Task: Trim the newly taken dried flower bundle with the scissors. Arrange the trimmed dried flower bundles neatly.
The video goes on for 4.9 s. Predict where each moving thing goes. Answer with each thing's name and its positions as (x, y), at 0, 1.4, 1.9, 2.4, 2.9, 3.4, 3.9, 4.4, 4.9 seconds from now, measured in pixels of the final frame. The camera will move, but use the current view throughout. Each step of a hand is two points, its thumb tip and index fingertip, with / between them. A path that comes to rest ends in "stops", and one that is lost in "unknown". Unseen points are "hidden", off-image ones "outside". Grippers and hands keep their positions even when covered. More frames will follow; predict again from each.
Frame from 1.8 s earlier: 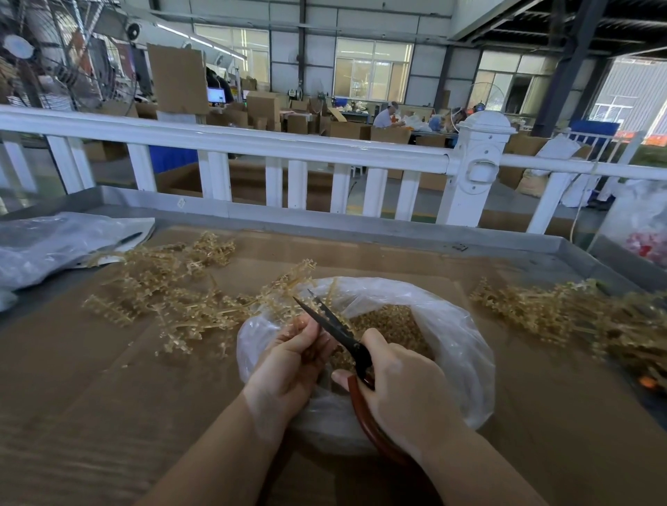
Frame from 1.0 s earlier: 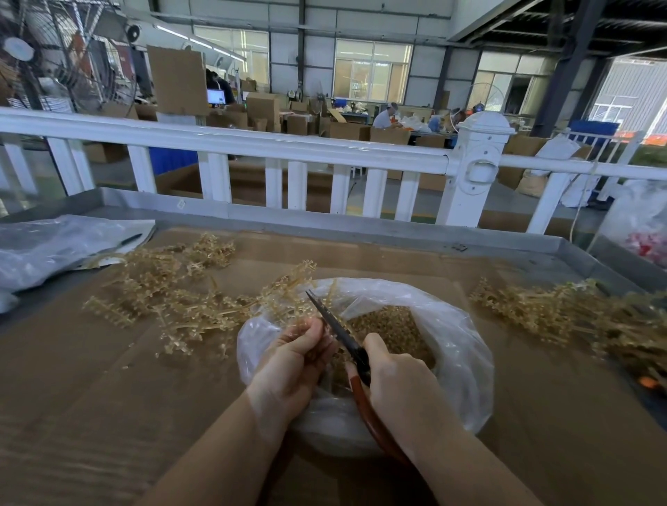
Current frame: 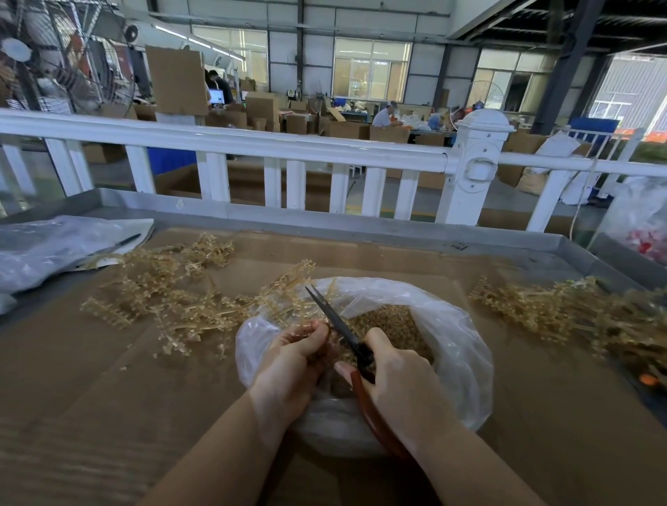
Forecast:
red-handled black scissors: (363, 357) (376, 350) (375, 351) (369, 352) (367, 355) (367, 358) (364, 360) stops
golden dried flower sprig: (322, 323) (330, 324) (320, 309) (326, 307) (327, 304) (326, 299) (324, 302) stops
left hand: (332, 331)/(331, 327) (318, 296)/(339, 301) (322, 319)/(315, 304) (320, 327)/(317, 304) (317, 326)/(309, 292) (317, 325)/(309, 289) (318, 327)/(310, 301) (312, 327)/(297, 312) (321, 333)/(313, 307)
right hand: (335, 357)/(355, 350) (344, 352)/(366, 353) (343, 357)/(368, 357) (338, 362)/(364, 358) (337, 367)/(360, 358) (338, 378)/(360, 363) (334, 382)/(355, 362) (332, 384)/(350, 359) (332, 378)/(358, 364)

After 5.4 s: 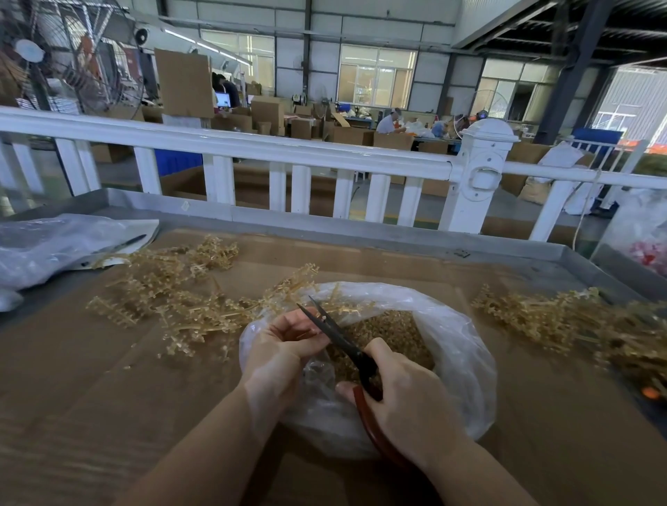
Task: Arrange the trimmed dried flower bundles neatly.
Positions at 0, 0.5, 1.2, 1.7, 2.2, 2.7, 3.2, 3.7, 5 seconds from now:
left hand: (329, 344)/(318, 325) (327, 345)/(314, 321) (320, 333)/(313, 313) (317, 339)/(313, 325) (322, 340)/(314, 332) (323, 340)/(312, 332) (321, 341)/(308, 334) (323, 344)/(315, 333) (319, 329)/(323, 328)

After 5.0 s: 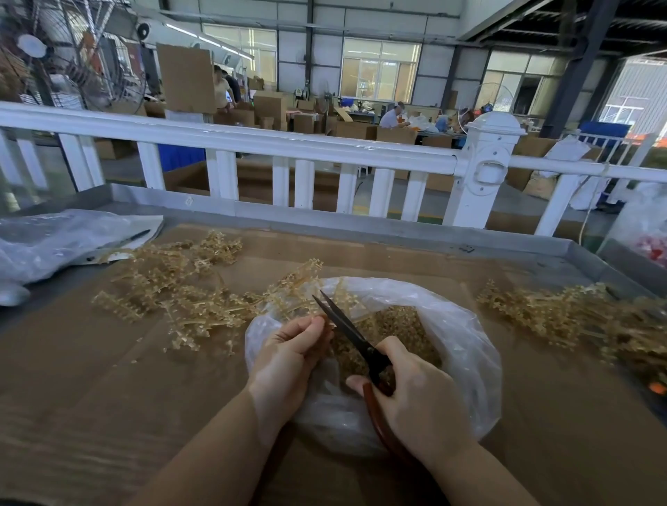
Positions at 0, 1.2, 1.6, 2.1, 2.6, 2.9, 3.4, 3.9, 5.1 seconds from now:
red-handled black scissors: (373, 361) (373, 358) (373, 346) (364, 358) stops
golden dried flower sprig: (329, 310) (337, 319) (330, 316) (333, 316) (334, 320) stops
left hand: (323, 324)/(327, 322) (323, 329)/(319, 323) (321, 324)/(314, 320) (320, 326)/(321, 319) (324, 329)/(324, 326) (325, 331)/(325, 323) (319, 326)/(323, 323) (322, 328)/(319, 325) (331, 335)/(328, 335)
right hand: (346, 381)/(371, 366) (343, 373)/(367, 360) (343, 360)/(367, 344) (335, 372)/(361, 355) (331, 367)/(359, 358) (328, 366)/(354, 354) (329, 378)/(357, 364) (332, 364)/(354, 347) (332, 361)/(354, 353)

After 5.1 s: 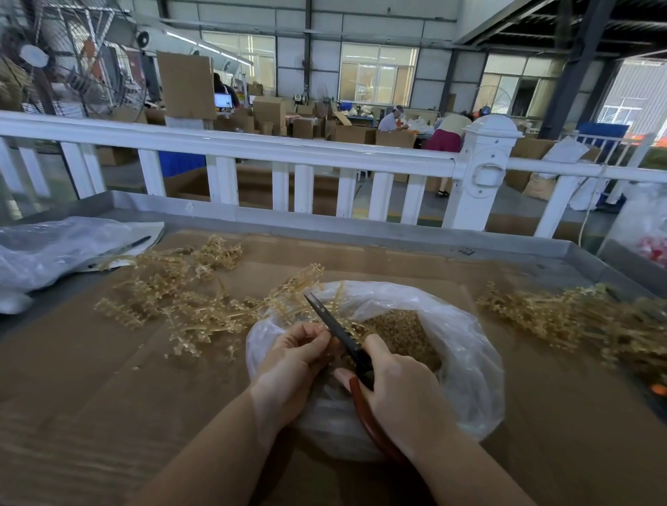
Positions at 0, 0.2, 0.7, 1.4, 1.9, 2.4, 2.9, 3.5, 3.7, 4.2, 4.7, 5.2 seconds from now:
red-handled black scissors: (362, 361) (362, 360) (371, 352) (384, 324) (400, 306) (393, 311) (391, 325) (373, 355) (371, 361) stops
golden dried flower sprig: (335, 329) (334, 329) (328, 323) (338, 311) (334, 321) (338, 329) (336, 327) (312, 330) (305, 328) stops
left hand: (331, 340)/(328, 340) (333, 340)/(328, 340) (322, 332)/(318, 326) (341, 345)/(323, 328) (319, 298)/(335, 297) (377, 363)/(356, 340) (351, 339)/(349, 336) (327, 330)/(321, 322) (317, 326)/(310, 320) (326, 335)/(318, 323) (332, 342)/(328, 329) (327, 338)/(325, 334)
right hand: (332, 365)/(354, 357) (340, 357)/(356, 354) (341, 361)/(367, 357) (360, 330)/(368, 312) (379, 322)/(386, 302) (379, 320)/(378, 307) (362, 329)/(375, 320) (347, 377)/(366, 356) (345, 384)/(362, 358) stops

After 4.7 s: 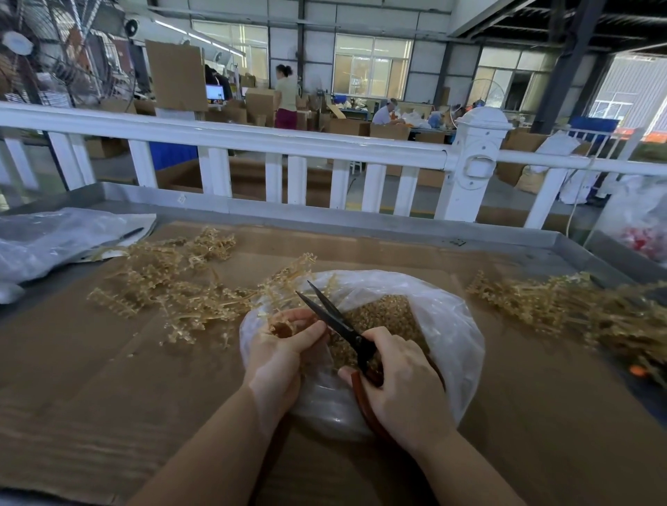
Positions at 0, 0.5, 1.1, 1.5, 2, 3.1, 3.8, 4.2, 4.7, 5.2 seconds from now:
red-handled black scissors: (364, 349) (363, 349) (368, 345) (374, 341) (368, 343) (369, 343) (369, 329) (370, 331) (369, 335) (368, 336)
golden dried flower sprig: (301, 321) (299, 318) (301, 316) (292, 298) (297, 300) (304, 305) (312, 302) (312, 304) (308, 305) (308, 307)
left hand: (325, 328)/(321, 316) (320, 325)/(319, 320) (326, 322)/(320, 310) (314, 301)/(305, 291) (318, 305)/(315, 297) (327, 309)/(321, 299) (335, 303)/(333, 295) (335, 308)/(334, 295) (332, 311)/(327, 300) (331, 313)/(325, 301)
right hand: (339, 369)/(357, 347) (339, 368)/(356, 345) (340, 364)/(357, 342) (345, 356)/(363, 340) (339, 356)/(357, 341) (340, 349)/(365, 348) (344, 339)/(365, 329) (343, 342)/(365, 331) (344, 350)/(364, 335) (343, 351)/(362, 335)

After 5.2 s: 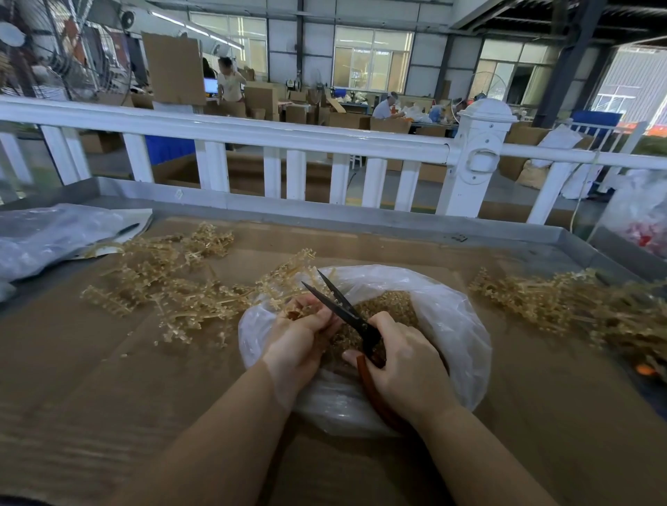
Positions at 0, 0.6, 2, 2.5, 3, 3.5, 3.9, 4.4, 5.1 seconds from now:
left hand: (330, 312)/(324, 300) (334, 311)/(325, 300) (331, 300)/(326, 301) (336, 310)/(336, 306) (332, 305)/(330, 300) (333, 307)/(333, 298) (333, 302)/(334, 295) (336, 307)/(336, 294) (332, 307)/(332, 301)

